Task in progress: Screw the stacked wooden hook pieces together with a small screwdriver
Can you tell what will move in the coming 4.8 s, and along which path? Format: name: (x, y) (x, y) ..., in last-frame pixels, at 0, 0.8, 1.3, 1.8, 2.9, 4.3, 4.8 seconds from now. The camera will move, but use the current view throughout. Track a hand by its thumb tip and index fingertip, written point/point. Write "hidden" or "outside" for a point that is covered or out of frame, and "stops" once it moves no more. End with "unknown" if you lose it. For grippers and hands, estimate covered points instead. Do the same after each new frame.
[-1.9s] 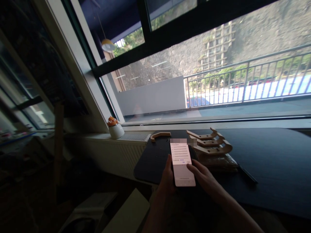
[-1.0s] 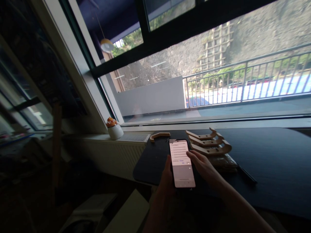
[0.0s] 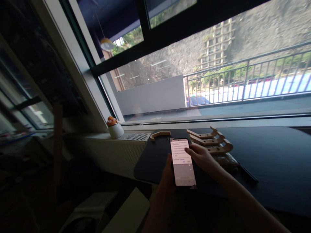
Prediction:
right hand: (184, 148)/(183, 151) (186, 145)/(186, 153) (187, 146)/(183, 151) (185, 152)/(183, 154) (184, 156)/(182, 154) (186, 162)/(182, 153) (185, 161)/(181, 154)

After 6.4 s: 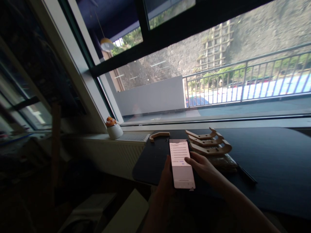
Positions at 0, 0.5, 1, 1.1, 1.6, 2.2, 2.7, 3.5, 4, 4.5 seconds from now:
right hand: (183, 157)/(181, 157) (184, 156)/(182, 158) (184, 150)/(183, 158) (185, 149)/(182, 157) (187, 147)/(181, 154) (187, 153)/(180, 155) (186, 153)/(180, 158) (187, 151)/(179, 157) stops

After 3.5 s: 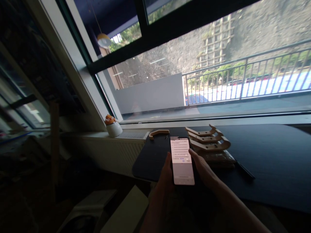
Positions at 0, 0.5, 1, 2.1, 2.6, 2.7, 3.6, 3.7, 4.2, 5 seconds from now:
right hand: (187, 148)/(179, 153) (187, 147)/(178, 151) (188, 147)/(179, 152) (185, 151)/(178, 155) (184, 155)/(179, 156) (184, 155)/(179, 156) (185, 153)/(179, 158) (185, 152)/(179, 158) (184, 160)/(179, 155) (184, 154)/(180, 156)

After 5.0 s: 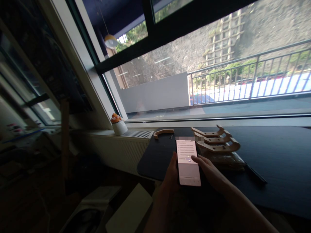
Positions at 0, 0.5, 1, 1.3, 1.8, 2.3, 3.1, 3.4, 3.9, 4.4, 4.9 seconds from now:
right hand: (190, 155)/(185, 157) (189, 154)/(185, 157) (191, 148)/(184, 154) (190, 151)/(184, 156) (192, 149)/(184, 154) (194, 148)/(185, 149) (194, 149)/(186, 148) (191, 150)/(185, 154) (193, 147)/(184, 151) (185, 151)/(184, 151) (194, 152)/(186, 154)

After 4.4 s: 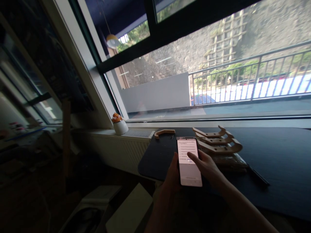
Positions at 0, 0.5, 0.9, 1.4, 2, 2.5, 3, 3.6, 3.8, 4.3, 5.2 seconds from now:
right hand: (187, 152)/(185, 151) (196, 153)/(187, 154) (194, 158)/(190, 154) stops

